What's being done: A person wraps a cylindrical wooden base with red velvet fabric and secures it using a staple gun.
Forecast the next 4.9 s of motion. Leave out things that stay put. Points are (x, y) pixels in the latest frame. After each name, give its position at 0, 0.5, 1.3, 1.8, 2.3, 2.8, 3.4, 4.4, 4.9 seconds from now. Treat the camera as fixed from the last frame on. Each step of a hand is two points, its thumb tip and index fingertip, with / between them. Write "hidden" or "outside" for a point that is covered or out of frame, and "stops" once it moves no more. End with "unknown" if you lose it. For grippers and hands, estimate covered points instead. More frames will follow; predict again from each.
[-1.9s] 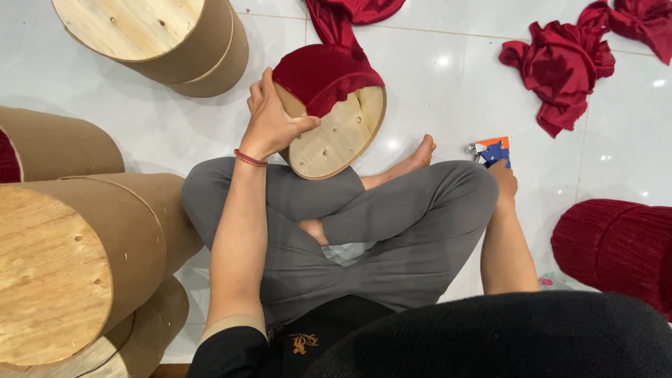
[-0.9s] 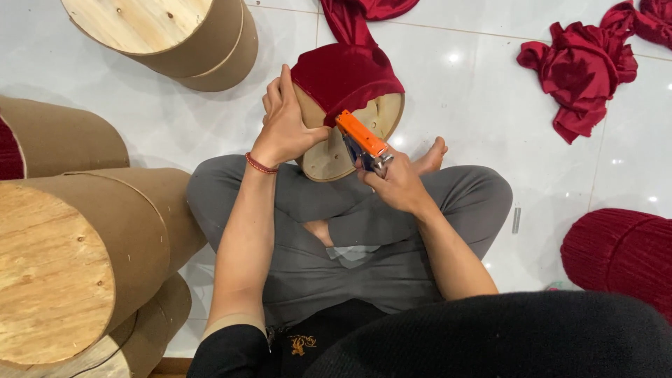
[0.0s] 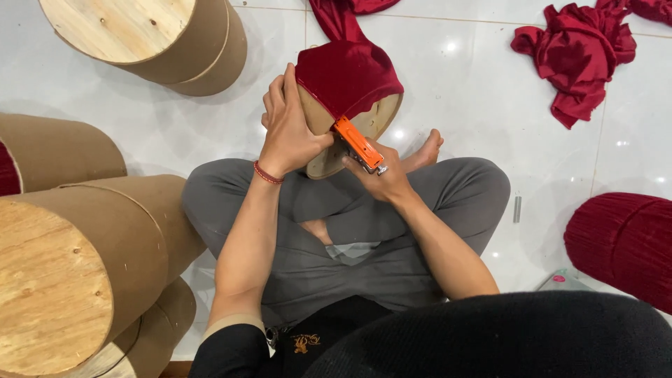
short cylindrical wooden base: (348, 110) (345, 112) (350, 111) (375, 122) (375, 125) (394, 122) (403, 107) stops
red velvet fabric: (346, 72) (342, 72) (349, 77) (377, 86) (349, 97) (386, 93) (379, 77) (386, 72) (389, 74)
orange and blue staple gun: (358, 145) (351, 137) (404, 126) (432, 94) (390, 60) (473, 78) (556, 95) (480, 129) (471, 131)
left hand: (331, 136)/(293, 65) (324, 133)/(291, 66) (365, 133)/(301, 78) (341, 116)/(343, 103) (351, 145)/(344, 145) (404, 148)/(388, 70) (419, 112)/(381, 68) (428, 112)/(395, 68) (429, 112)/(400, 70)
right hand: (346, 163)/(352, 155) (346, 148)/(355, 157) (375, 153)/(417, 132) (399, 125)/(420, 105) (402, 96)/(394, 67) (442, 92)/(440, 89) (491, 97)/(508, 77) (466, 140)/(481, 128) (460, 140)/(481, 135)

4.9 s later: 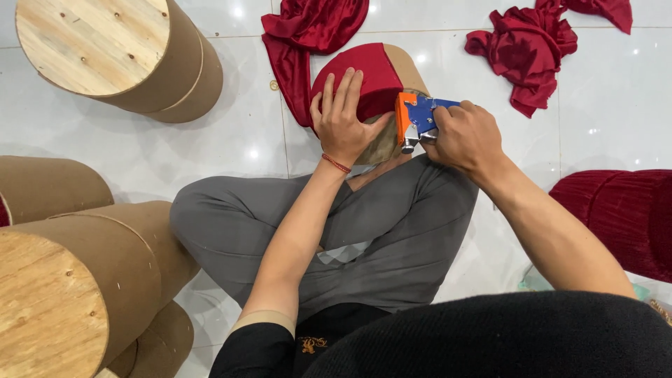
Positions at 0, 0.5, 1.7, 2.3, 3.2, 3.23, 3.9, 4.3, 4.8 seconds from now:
short cylindrical wooden base: (372, 103) (374, 104) (384, 115) (355, 94) (364, 97) stops
red velvet fabric: (352, 78) (353, 77) (364, 94) (347, 66) (361, 77) stops
orange and blue staple gun: (424, 118) (433, 126) (517, 136) stops
left hand: (395, 109)/(361, 72) (395, 110)/(362, 73) (382, 141)/(370, 92) (321, 113)/(300, 82) (327, 115)/(325, 98) (326, 115)/(326, 99) (326, 113)/(328, 103) (328, 116)/(325, 98) (332, 126)/(329, 97)
right hand: (427, 131)/(445, 124) (445, 138)/(451, 123) (430, 73)/(431, 44) (391, 97)/(388, 93) (412, 91)/(413, 100) (411, 92)/(414, 100) (412, 88)/(402, 89) (410, 90)/(411, 89) (410, 89)/(407, 72)

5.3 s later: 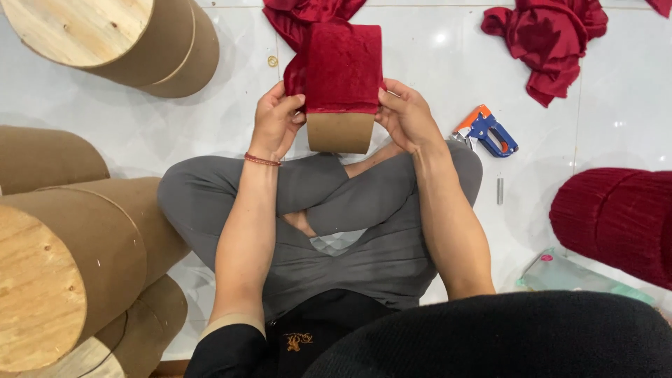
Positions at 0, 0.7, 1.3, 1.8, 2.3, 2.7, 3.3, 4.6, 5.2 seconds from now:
short cylindrical wooden base: (343, 89) (353, 87) (351, 87) (355, 89) (355, 87) (355, 88) (360, 87) (316, 82) (316, 86)
red velvet fabric: (340, 65) (347, 62) (349, 61) (355, 67) (354, 63) (356, 64) (360, 63) (300, 53) (300, 52)
left hand: (309, 96)/(302, 82) (300, 78)/(307, 76) (308, 85)/(277, 47) (319, 95)/(314, 75) (317, 84)/(320, 84) (317, 87)/(317, 70) (324, 86)/(327, 85) (320, 94)/(251, 56) (306, 94)/(248, 54)
right hand: (373, 87)/(369, 80) (396, 68)/(386, 79) (396, 84)/(415, 53) (392, 101)/(395, 87) (392, 91)/(390, 88) (393, 90)/(403, 70) (395, 91)/(395, 86) (306, 116)/(312, 92) (500, 117)/(493, 100)

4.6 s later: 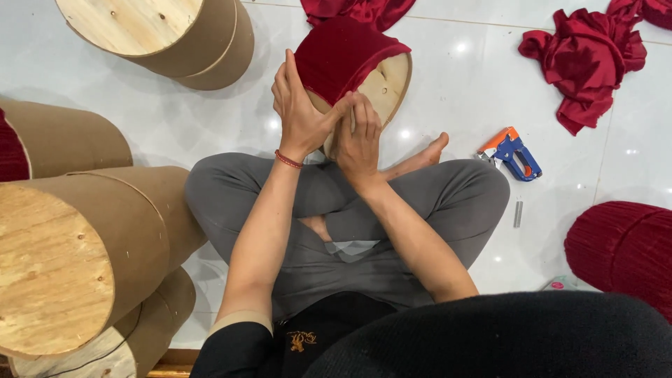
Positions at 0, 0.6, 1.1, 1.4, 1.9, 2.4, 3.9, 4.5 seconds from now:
short cylindrical wooden base: (354, 86) (351, 89) (350, 93) (351, 94) (355, 95) (360, 93) stops
red velvet fabric: (342, 55) (340, 53) (343, 58) (344, 62) (348, 63) (354, 61) (360, 67) (356, 62)
orange and blue staple gun: (510, 154) (510, 154) (503, 146) (543, 112) (372, 131) (369, 131) (361, 143) (369, 140)
left hand: (357, 99)/(292, 53) (340, 96)/(287, 50) (340, 111)/(290, 52) (339, 118)/(290, 57) (339, 123)/(294, 56) (349, 120)/(304, 53) (342, 127)/(309, 50) (346, 126)/(300, 52)
right hand: (338, 118)/(349, 95) (536, 141)/(531, 122) (504, 162)/(517, 154) (537, 148)/(527, 124) (383, 166)/(376, 149) (360, 147)/(375, 151) (352, 160)/(366, 160) (356, 168)/(360, 149)

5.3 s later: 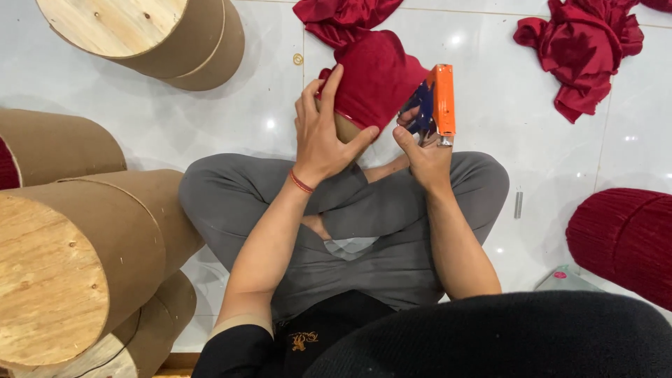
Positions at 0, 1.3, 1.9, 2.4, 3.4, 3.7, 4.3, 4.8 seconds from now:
short cylindrical wooden base: (368, 94) (365, 80) (366, 42) (369, 44) (362, 61) (349, 71) (348, 80) (347, 81)
red velvet fabric: (373, 76) (354, 60) (345, 38) (350, 38) (343, 52) (330, 62) (330, 72) (329, 72)
orange and blue staple gun: (434, 105) (420, 47) (439, 102) (389, 106) (387, 114) (456, 146) (513, 165) (541, 200)
left hand: (377, 130)/(339, 71) (368, 116)/(360, 54) (368, 75)/(346, 9) (377, 78)/(356, 15) (373, 81)/(348, 19) (360, 87)/(338, 28) (352, 100)/(343, 37) (351, 101)/(342, 40)
right hand: (396, 131)/(409, 112) (396, 75)/(407, 54) (418, 116)/(417, 106) (374, 126)/(378, 122) (369, 133)/(376, 125) (429, 151)/(441, 136) (484, 165)/(492, 159) (511, 193)/(531, 180)

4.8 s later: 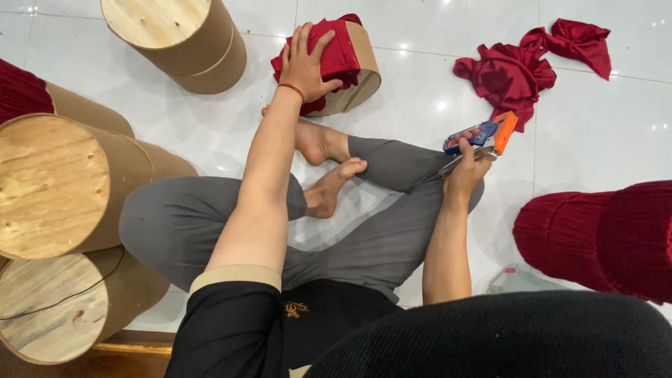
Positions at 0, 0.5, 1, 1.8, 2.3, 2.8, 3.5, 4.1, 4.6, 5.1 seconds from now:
short cylindrical wooden base: (334, 66) (331, 68) (329, 68) (322, 117) (323, 140) (338, 177) (342, 160) stops
red velvet fabric: (320, 58) (319, 59) (315, 60) (300, 118) (303, 137) (327, 162) (332, 144) (334, 143) (340, 144) (342, 147)
orange and blue staple gun: (483, 136) (452, 134) (414, 122) (445, 126) (402, 178) (416, 196) stops
left hand: (337, 84)/(330, 32) (335, 83)/(332, 32) (333, 86)/(327, 34) (319, 153)/(283, 84) (316, 169)/(292, 103) (293, 188)/(349, 153) (319, 166)/(307, 158) (301, 170)/(267, 132) (313, 168)/(306, 149) (310, 169)/(313, 169)
right hand: (463, 141)/(476, 127) (452, 142)/(456, 123) (407, 131)/(412, 118) (419, 141)/(434, 129) (388, 186)/(414, 171) (374, 166)/(361, 152) (371, 184)/(380, 185) (388, 171)/(393, 143) (382, 169)/(387, 153) (382, 170)/(385, 165)

